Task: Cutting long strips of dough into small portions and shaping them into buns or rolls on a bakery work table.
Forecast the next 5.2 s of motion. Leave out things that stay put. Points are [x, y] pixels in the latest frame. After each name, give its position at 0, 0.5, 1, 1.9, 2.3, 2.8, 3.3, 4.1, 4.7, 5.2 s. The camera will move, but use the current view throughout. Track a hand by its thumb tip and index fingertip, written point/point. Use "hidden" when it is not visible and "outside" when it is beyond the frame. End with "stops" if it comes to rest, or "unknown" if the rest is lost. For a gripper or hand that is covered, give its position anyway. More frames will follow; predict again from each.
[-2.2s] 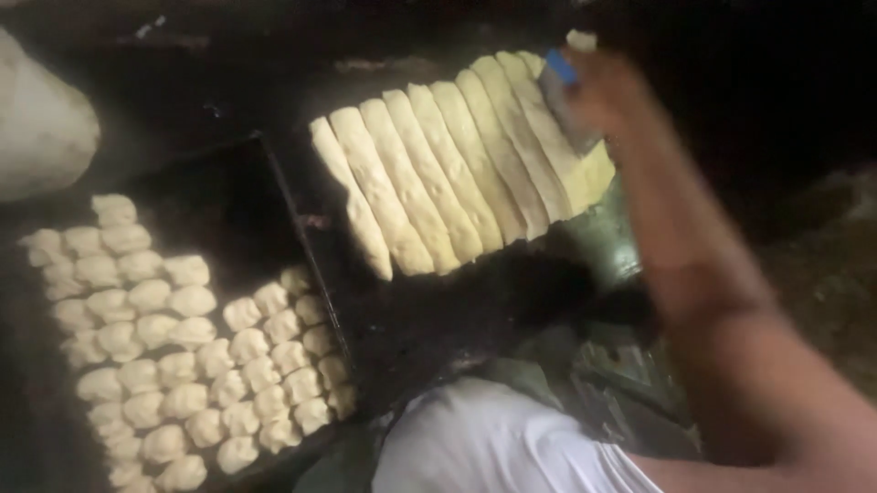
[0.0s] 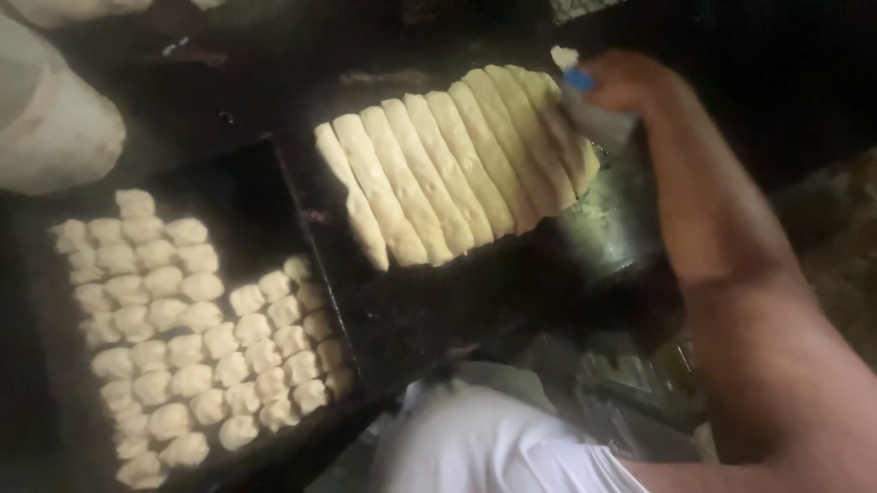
blue-handled dough scraper: [598, 110] [619, 172] [713, 83] stops
long dough strip: [539, 140] [539, 140] [539, 140] [539, 140] [539, 140] [539, 140] [539, 140] [539, 140] [536, 135] [591, 222]
right hand: [581, 91]/[574, 68] [622, 187]/[627, 148] [692, 163]/[705, 150] [635, 245]/[624, 233] [642, 244]/[631, 232] [634, 239]/[624, 230] [629, 232]/[621, 223] [630, 234]/[622, 224] [519, 63]/[509, 21] [642, 231]/[633, 196]

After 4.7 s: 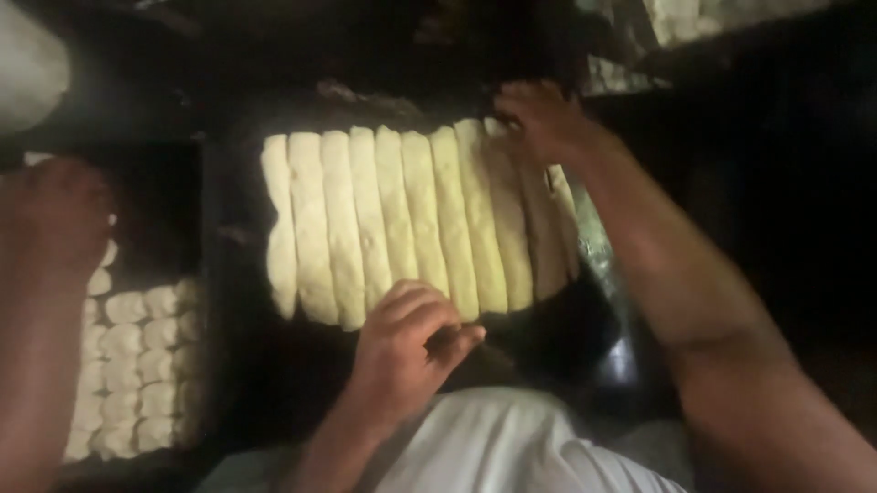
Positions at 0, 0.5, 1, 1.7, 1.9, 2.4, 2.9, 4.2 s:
long dough strip: [510, 212] [536, 320] [525, 366] [569, 302] [574, 299] [570, 316] [561, 319] [566, 325]
left hand: [487, 334]/[452, 329] [505, 293]/[519, 248] [419, 375]/[417, 370] [487, 328]/[476, 340] [499, 326]/[488, 334] [489, 337]/[483, 347] [470, 349]/[467, 360] [460, 352]/[443, 327]
right hand: [503, 141]/[500, 100] [577, 349]/[576, 309] [633, 333]/[648, 286] [696, 286]/[725, 249] [662, 296]/[677, 260] [620, 324]/[634, 286] [576, 333]/[585, 307] [478, 386]/[478, 353]

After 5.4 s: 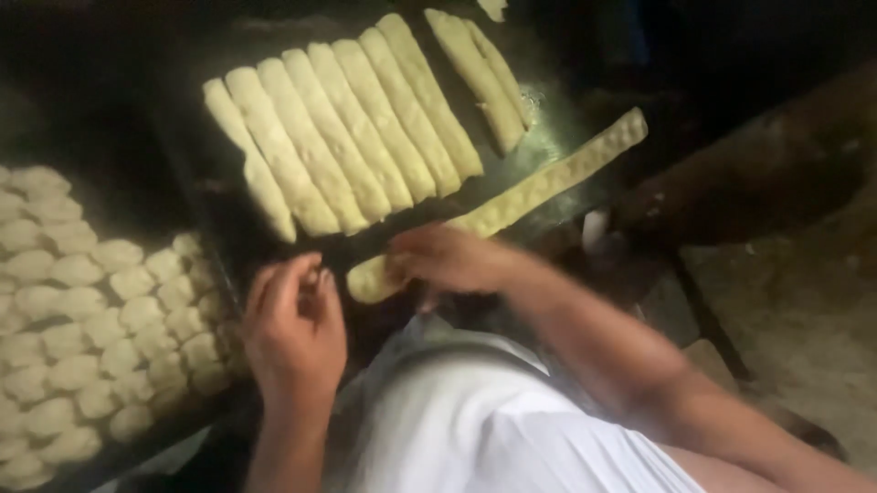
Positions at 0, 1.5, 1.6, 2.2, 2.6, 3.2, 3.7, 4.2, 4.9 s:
blue-handled dough scraper: [621, 33] [638, 10] [650, 19] [425, 291] [453, 260] [570, 197] [623, 134] [413, 101] [339, 158]
small dough piece: hidden hidden hidden hidden [364, 296] [364, 296] [364, 296] [355, 292] [336, 330]
left hand: [324, 269]/[315, 251] [345, 290]/[321, 273] [345, 285]/[323, 269] [358, 289]/[348, 271] [358, 290]/[350, 275] [359, 290]/[353, 276] [331, 293]/[326, 278] [347, 305]/[335, 290] [338, 332]/[322, 320]
right hand: [409, 256]/[403, 264] outside [659, 18]/[671, 22] [427, 272]/[433, 213] [450, 239]/[458, 201] [567, 171]/[576, 151] [614, 116]/[624, 95] [455, 102]/[470, 29] [427, 300]/[401, 276]

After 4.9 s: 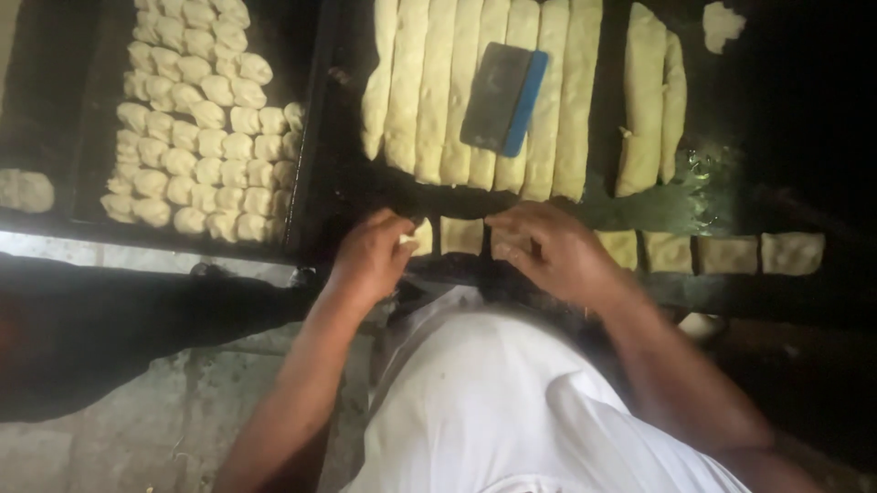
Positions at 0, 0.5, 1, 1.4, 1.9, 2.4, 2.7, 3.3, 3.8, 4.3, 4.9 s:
small dough piece: [417, 237] [465, 187] [401, 207] [330, 181] [377, 206] [436, 214] [454, 228] [458, 231] [371, 217] [311, 66] [318, 78]
left hand: [416, 242]/[409, 226] [428, 218]/[431, 198] [409, 214]/[415, 208] [353, 191]/[351, 173] [383, 215]/[382, 191] [430, 207]/[447, 198] [453, 224]/[453, 209] [455, 233]/[470, 213] [383, 223]/[383, 199] [250, 157]/[233, 125] [322, 69]/[322, 62]
right hand: [507, 252]/[495, 218] [471, 215]/[479, 202] [427, 177]/[426, 156] [396, 138]/[384, 129] [408, 210]/[409, 192] [446, 238]/[443, 211] [483, 230]/[477, 214] [466, 254]/[468, 224] [379, 213]/[362, 194] [317, 66]/[320, 58] [440, 151]/[433, 134]

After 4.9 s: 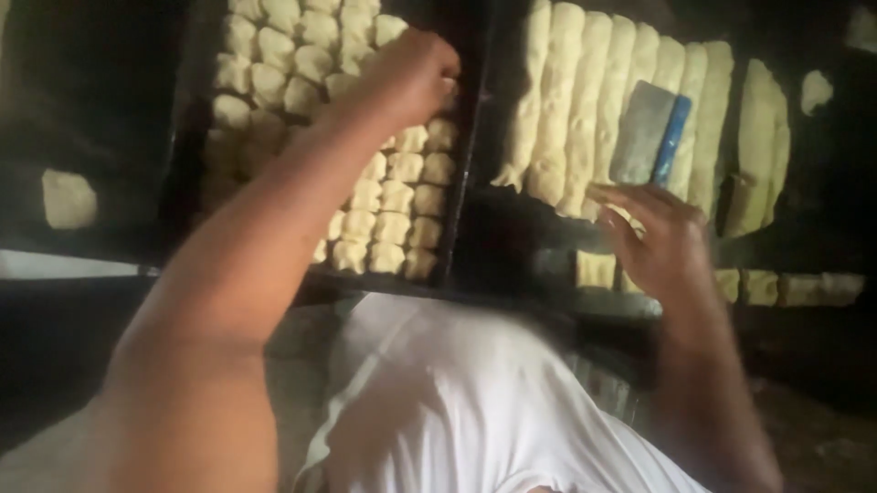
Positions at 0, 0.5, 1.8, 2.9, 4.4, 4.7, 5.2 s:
small dough piece: [595, 270] [595, 270] [528, 221] [571, 238] [457, 85] [461, 107] hidden
left hand: [452, 84]/[450, 76] [461, 91]/[455, 80] [558, 246]/[544, 229] [585, 260]/[549, 171] [401, 209]/[395, 176] [436, 162]/[446, 131] [552, 224]/[558, 205]
right hand: [603, 206]/[597, 187] [609, 258]/[619, 245] [536, 211]/[541, 185] [605, 239]/[605, 221] [453, 91]/[451, 87] [596, 101]/[577, 84] [656, 277]/[667, 265]

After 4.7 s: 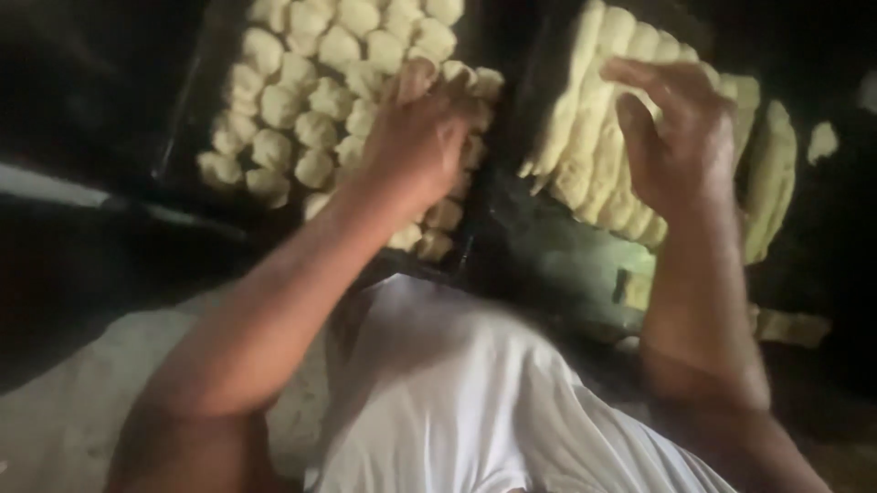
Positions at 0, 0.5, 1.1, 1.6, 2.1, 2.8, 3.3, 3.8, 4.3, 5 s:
small dough piece: [634, 289] [643, 285] [482, 183] [551, 215] [576, 248] [591, 261] [545, 211] [520, 13] hidden hidden
small dough piece: hidden hidden [694, 294] [694, 294] [694, 294] [694, 294] [694, 294] hidden hidden [684, 278]
left hand: [450, 134]/[466, 102] [559, 216]/[569, 198] [482, 193]/[476, 176] [535, 226]/[551, 204] [564, 230]/[579, 234] [583, 265]/[585, 245] [522, 212]/[532, 189] [466, 116]/[461, 61] [502, 24]/[503, 22] [544, 97]/[569, 58]
right hand: [628, 97]/[612, 75] [644, 290]/[656, 279] [542, 158]/[530, 149] [568, 204]/[575, 190] [561, 272]/[584, 235] [592, 240]/[599, 229] [546, 218]/[554, 193] [520, 18]/[530, 8] [623, 97]/[622, 67] [690, 287]/[704, 274]

